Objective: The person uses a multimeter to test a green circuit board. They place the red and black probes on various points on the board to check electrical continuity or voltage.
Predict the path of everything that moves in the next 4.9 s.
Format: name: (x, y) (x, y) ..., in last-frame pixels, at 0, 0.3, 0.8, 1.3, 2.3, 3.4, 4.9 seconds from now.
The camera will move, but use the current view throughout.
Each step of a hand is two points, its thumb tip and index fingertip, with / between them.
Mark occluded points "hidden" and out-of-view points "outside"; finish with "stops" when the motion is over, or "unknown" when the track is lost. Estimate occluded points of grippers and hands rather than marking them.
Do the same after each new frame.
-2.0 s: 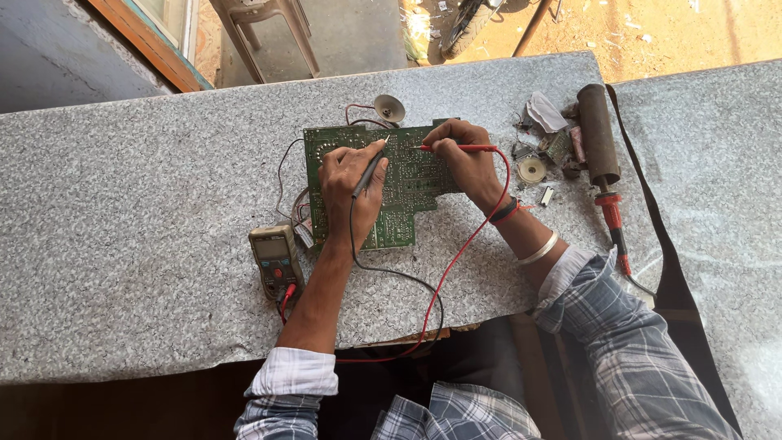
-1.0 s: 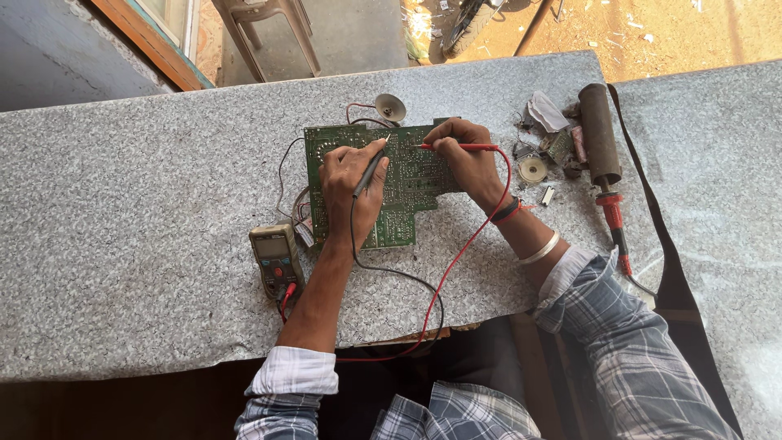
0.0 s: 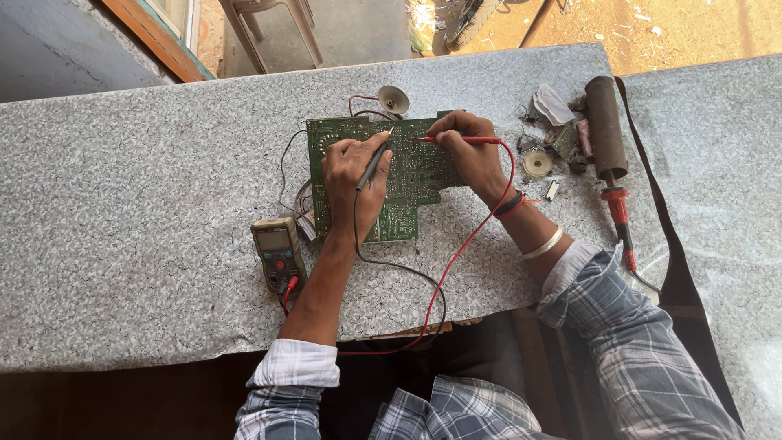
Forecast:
red multimeter probe: (462, 139) (462, 140) (462, 140) (462, 140) (474, 129) (456, 131) (439, 167)
black multimeter probe: (373, 165) (373, 165) (373, 165) (373, 165) (377, 164) (335, 151) (332, 148)
left hand: (392, 154)/(385, 132) (392, 154)/(384, 132) (392, 153)/(386, 132) (393, 154)/(385, 133) (397, 152)/(390, 136) (354, 134)/(350, 130) (351, 138)/(352, 131)
right hand: (444, 136)/(432, 136) (444, 137)/(431, 136) (444, 137)/(432, 136) (444, 136)/(432, 136) (456, 123)/(444, 123) (440, 129)/(451, 124) (423, 172)/(421, 167)

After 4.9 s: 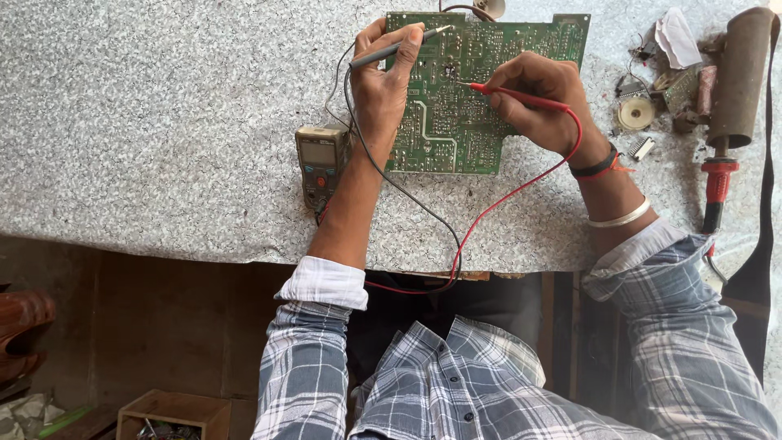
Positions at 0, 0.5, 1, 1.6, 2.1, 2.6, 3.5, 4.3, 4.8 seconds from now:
red multimeter probe: (516, 95) (512, 80) (533, 65) (534, 73) (531, 72) (530, 72) (528, 74) (523, 73) (515, 84)
right hand: (495, 98)/(493, 91) (494, 80)/(489, 68) (518, 61)/(512, 51) (517, 67)/(511, 64) (516, 67)/(510, 61) (512, 67)/(506, 62) (511, 69)/(505, 63) (509, 68)/(504, 64) (502, 82)/(492, 75)

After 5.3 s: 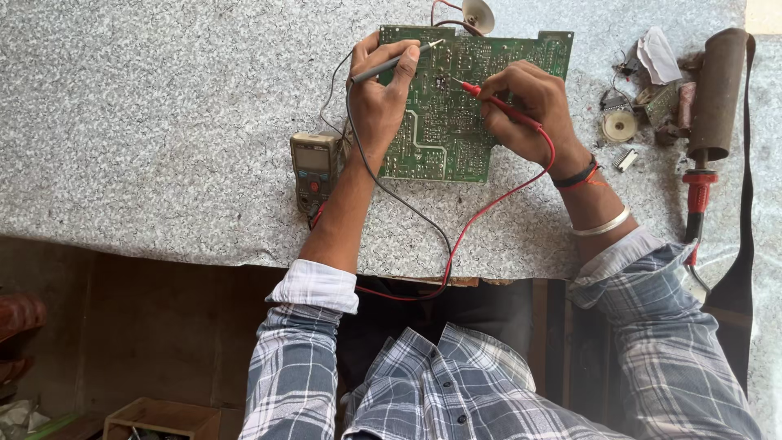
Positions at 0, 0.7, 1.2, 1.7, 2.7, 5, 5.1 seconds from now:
red multimeter probe: (499, 105) (501, 114) (492, 115) (488, 117) (488, 116) (613, 75) (613, 73)
right hand: (490, 105)/(486, 100) (490, 116)/(489, 110) (484, 119)/(479, 111) (479, 119)/(475, 112) (482, 123)/(478, 112) (594, 38)/(563, 56) (593, 38)/(559, 58)

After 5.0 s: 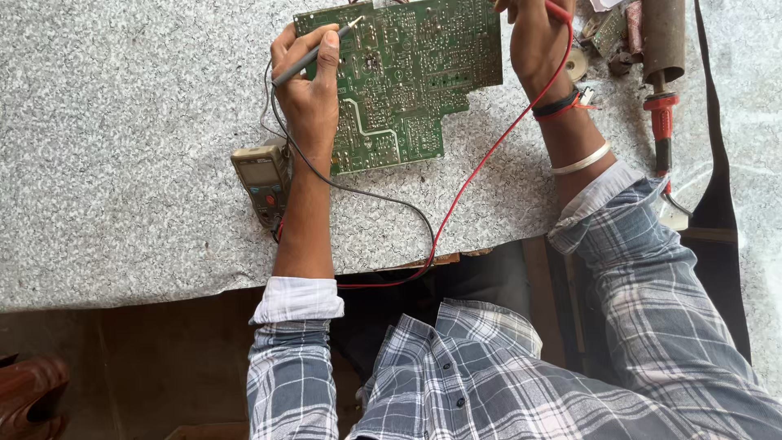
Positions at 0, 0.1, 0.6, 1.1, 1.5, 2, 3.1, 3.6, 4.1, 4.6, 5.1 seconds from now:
red multimeter probe: (550, 7) (549, 5) (504, 15) (502, 28) (506, 18) outside (505, 7) (498, 15) (495, 16) (497, 13) (502, 17)
black multimeter probe: (308, 57) (308, 58) (316, 59) (316, 69) (325, 67) (306, 45) (378, 84) (391, 85) (398, 88) (402, 87) (408, 91)
left hand: (332, 40)/(334, 32) (330, 43)/(334, 35) (341, 42)/(338, 35) (342, 41)/(337, 24) (345, 44)/(336, 19) (357, 46)/outside (393, 69)/(412, 45) (415, 77)/(413, 48) (424, 81)/(426, 48) (427, 83)/(430, 53) (430, 85)/(437, 55)
right hand: outside outside/(491, 1) outside/(462, 3) (466, 12)/(460, 21) outside outside outside/(464, 3) (463, 6)/(452, 5) (458, 3)/(462, 9) (462, 4)/(467, 4) (464, 4)/(460, 8)

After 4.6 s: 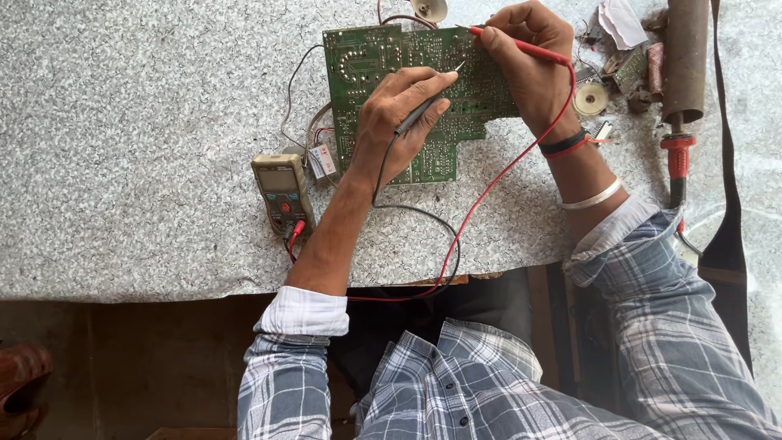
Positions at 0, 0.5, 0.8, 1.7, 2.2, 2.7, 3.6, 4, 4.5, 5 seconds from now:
red multimeter probe: (519, 44) (523, 48) (523, 46) (540, 49) (535, 50) (534, 49) (532, 52) (535, 33) (549, 47) (553, 41)
right hand: (486, 32)/(491, 33) (488, 33)/(483, 36) (488, 33)/(483, 36) (511, 37)/(494, 43) (505, 40)/(486, 46) (505, 40)/(485, 47) (501, 42)/(483, 50) (522, 2)/outside (528, 7)/(471, 26) outside/(459, 23)

